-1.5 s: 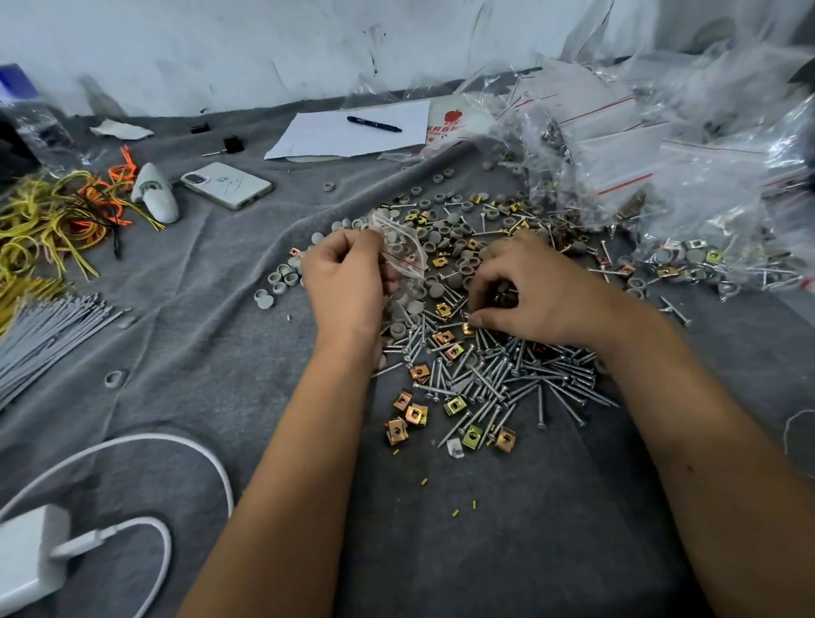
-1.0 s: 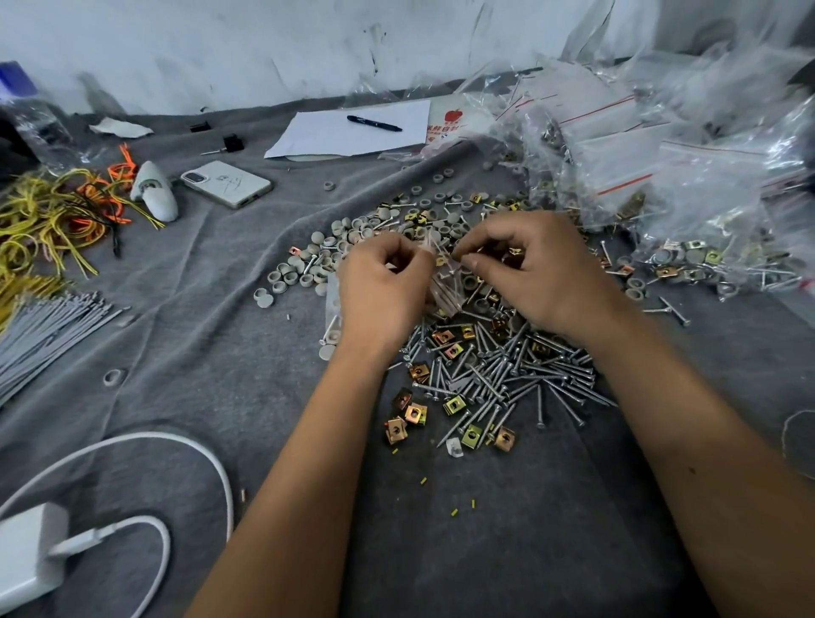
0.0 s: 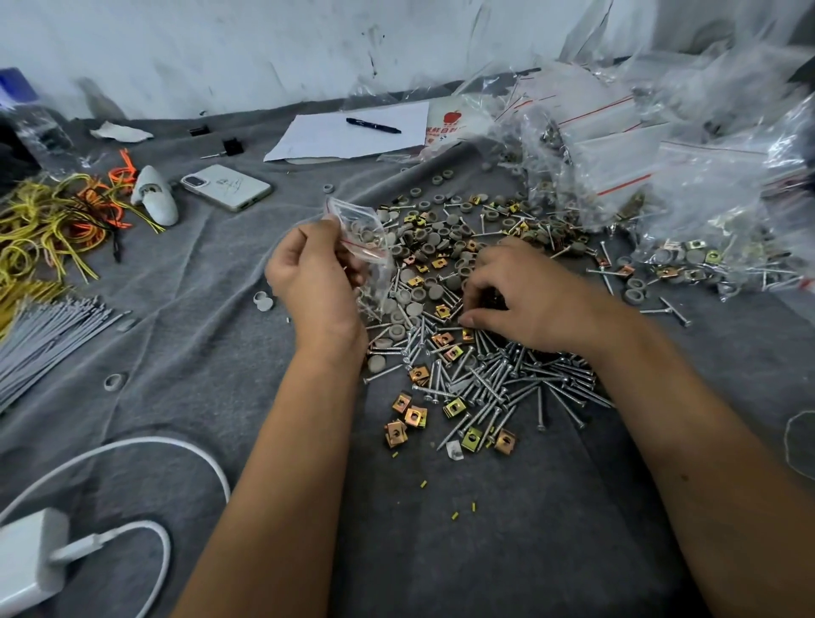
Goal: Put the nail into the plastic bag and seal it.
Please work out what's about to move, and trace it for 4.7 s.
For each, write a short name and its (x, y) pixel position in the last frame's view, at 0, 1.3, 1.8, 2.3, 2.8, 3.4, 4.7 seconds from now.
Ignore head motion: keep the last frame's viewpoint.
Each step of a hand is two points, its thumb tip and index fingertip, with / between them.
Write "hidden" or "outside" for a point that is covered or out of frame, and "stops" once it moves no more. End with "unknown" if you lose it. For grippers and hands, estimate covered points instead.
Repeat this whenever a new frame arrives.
small clear zip bag with red seal: (363, 248) (432, 265) (411, 259) (440, 276) (439, 278) (390, 252) (426, 269)
left hand: (335, 229)/(344, 243) (407, 242)/(414, 266) (384, 240)/(390, 261) (420, 242)/(426, 270) (422, 243)/(426, 270) (360, 240)/(372, 254) (398, 239)/(399, 269)
right hand: (454, 321)/(466, 316) (460, 265)/(463, 254) (454, 314)/(460, 304) (459, 261)/(455, 250) (454, 270)/(449, 255) (439, 312)/(448, 288) (459, 292)/(465, 271)

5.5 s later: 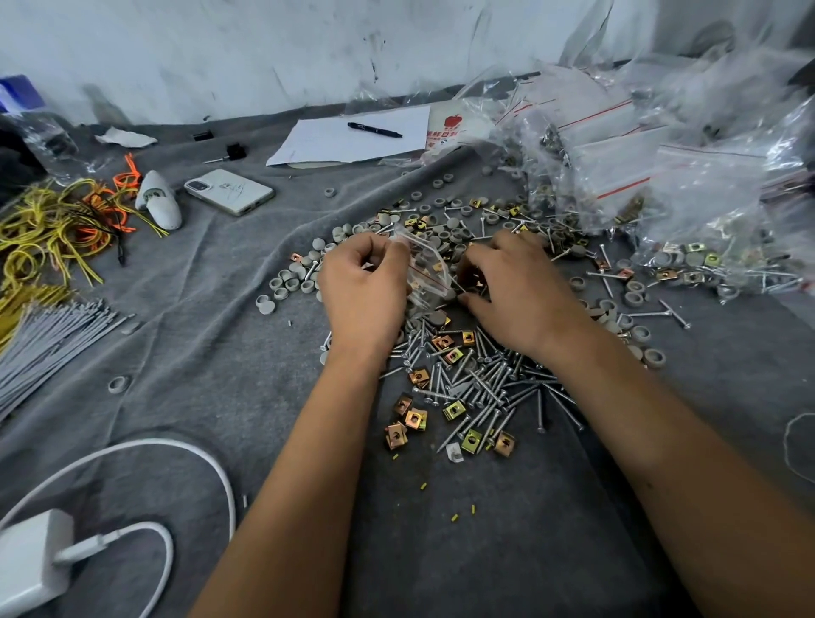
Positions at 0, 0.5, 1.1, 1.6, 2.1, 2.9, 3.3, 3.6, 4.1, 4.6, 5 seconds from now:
small clear zip bag with red seal: (424, 271) (425, 273) (442, 279) (336, 232) (344, 249) (401, 281) (412, 281) (408, 278) (382, 261) stops
left hand: (398, 242)/(400, 271) (401, 242)/(400, 271) (425, 246)/(428, 272) (294, 194)/(298, 209) (308, 218)/(317, 244) (376, 247)/(378, 274) (397, 248)/(397, 275) (386, 245)/(385, 275) (353, 242)/(357, 271) stops
right hand: (459, 291)/(465, 261) (474, 249)/(471, 237) (453, 277)/(447, 260) (446, 276)/(445, 263) (414, 284)/(420, 271) (434, 272)/(417, 248) (425, 272)/(422, 252) (430, 257)/(426, 240) (424, 285)/(425, 266) (422, 308)/(417, 295) (435, 271)/(416, 259)

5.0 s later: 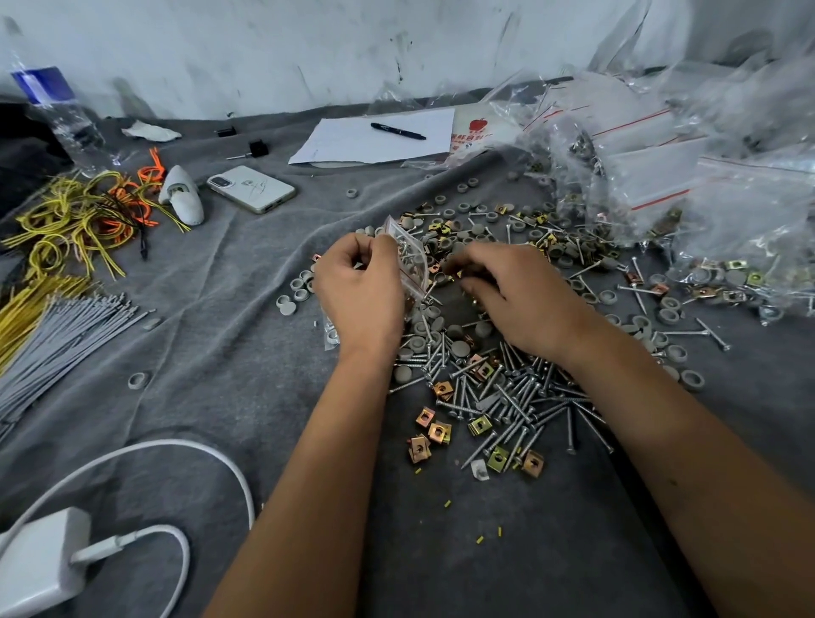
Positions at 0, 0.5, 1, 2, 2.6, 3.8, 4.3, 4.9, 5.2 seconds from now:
small clear zip bag with red seal: (409, 268) (439, 282) (448, 293) (427, 275) (444, 291) (372, 256) (353, 257) (398, 262) (419, 270)
left hand: (385, 246)/(387, 275) (421, 252)/(423, 277) (429, 252)/(432, 275) (402, 247)/(398, 282) (421, 251)/(424, 278) (343, 247)/(349, 267) (321, 240)/(320, 264) (368, 232)/(375, 262) (393, 241)/(392, 275)
right hand: (461, 278)/(442, 265) (457, 274)/(456, 243) (455, 280)/(445, 249) (466, 285)/(470, 263) (443, 281)/(442, 254) (447, 293)/(442, 278) (461, 293)/(468, 285) (480, 264)/(469, 259) (471, 291)/(482, 287)

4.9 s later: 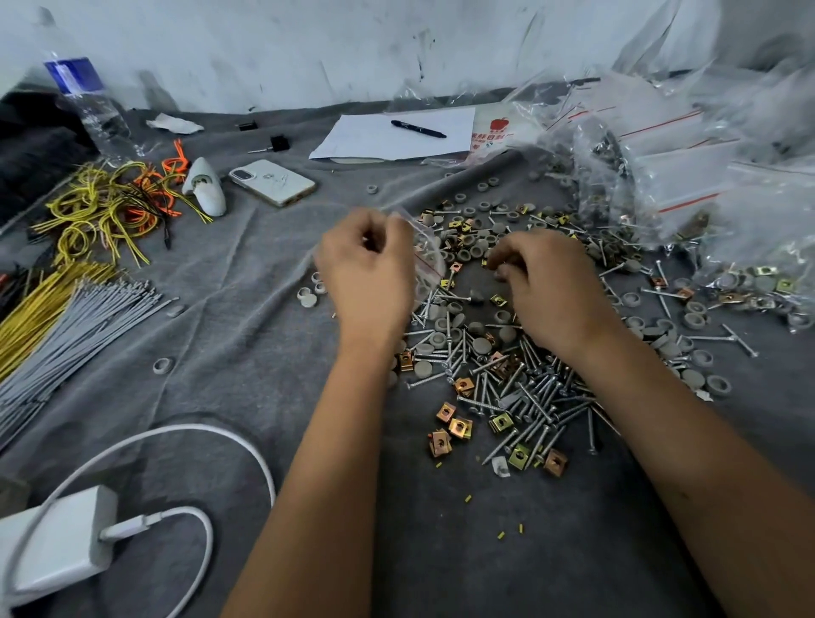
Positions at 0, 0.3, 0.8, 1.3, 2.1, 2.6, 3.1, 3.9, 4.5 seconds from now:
small clear zip bag with red seal: (422, 257) (443, 266) (453, 276) (452, 284) (516, 285) stops
left hand: (393, 227)/(400, 256) (417, 237)/(415, 270) (433, 246)/(425, 279) (435, 240)/(436, 270) (502, 244)/(506, 275) stops
right hand: (502, 262)/(491, 257) (491, 290)/(502, 286) (477, 274)/(482, 263) (466, 269)/(449, 259) (667, 273)/(660, 266) (649, 284)/(659, 284) (615, 281)/(627, 290) (590, 279)/(602, 279) (572, 265)/(575, 257)

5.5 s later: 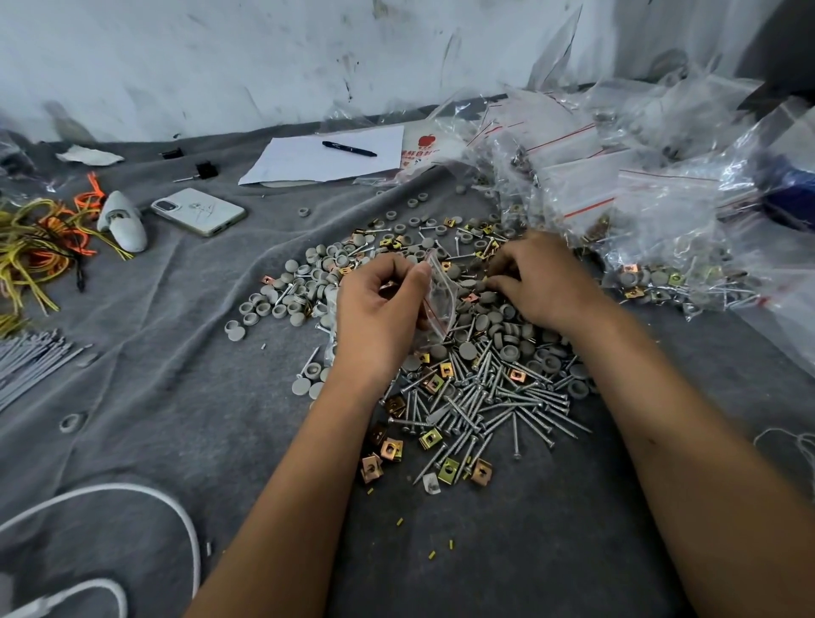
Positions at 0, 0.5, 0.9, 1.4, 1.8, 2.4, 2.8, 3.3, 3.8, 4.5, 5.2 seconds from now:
small clear zip bag with red seal: (437, 301) (437, 298) (436, 299) (432, 304) (421, 285) (429, 266) (448, 282) (457, 306) (455, 329) stops
left hand: (420, 265)/(423, 297) (418, 265)/(424, 296) (418, 265)/(421, 296) (417, 264)/(421, 293) (393, 241)/(402, 272) (352, 230)/(380, 242) (420, 283)/(432, 296) (416, 271)/(418, 283) (436, 275)/(428, 283) stops
right hand: (484, 284)/(490, 277) (474, 271)/(465, 272) (467, 280)/(470, 275) (438, 300)/(441, 279) (434, 260)/(435, 263) (459, 239)/(440, 254) (485, 221)/(470, 240) (467, 237)/(455, 261) (443, 263)/(446, 253) (441, 269)/(443, 276) (439, 270)/(441, 274)

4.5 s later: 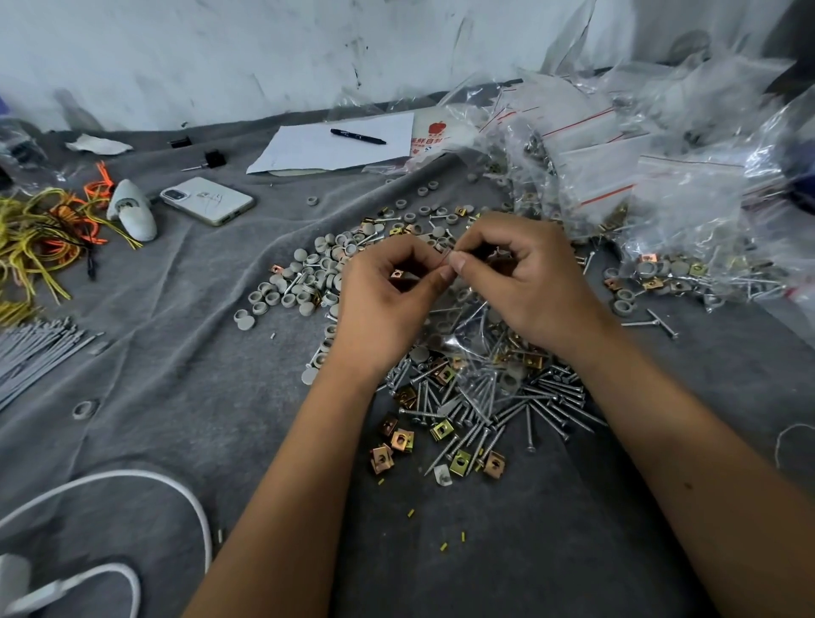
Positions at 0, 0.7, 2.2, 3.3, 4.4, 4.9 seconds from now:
small clear zip bag with red seal: (469, 325) (470, 324) (478, 285) (470, 320) (463, 319) (462, 315)
left hand: (450, 272)/(444, 277) (446, 269)/(442, 272) (426, 250)/(428, 261) (445, 289)/(443, 286) (445, 265)/(442, 273) (438, 262)/(440, 270)
right hand: (454, 258)/(456, 265) (452, 259)/(454, 262) (483, 222)/(479, 222) (460, 253)/(462, 244) (449, 265)/(449, 264) (454, 261)/(454, 259)

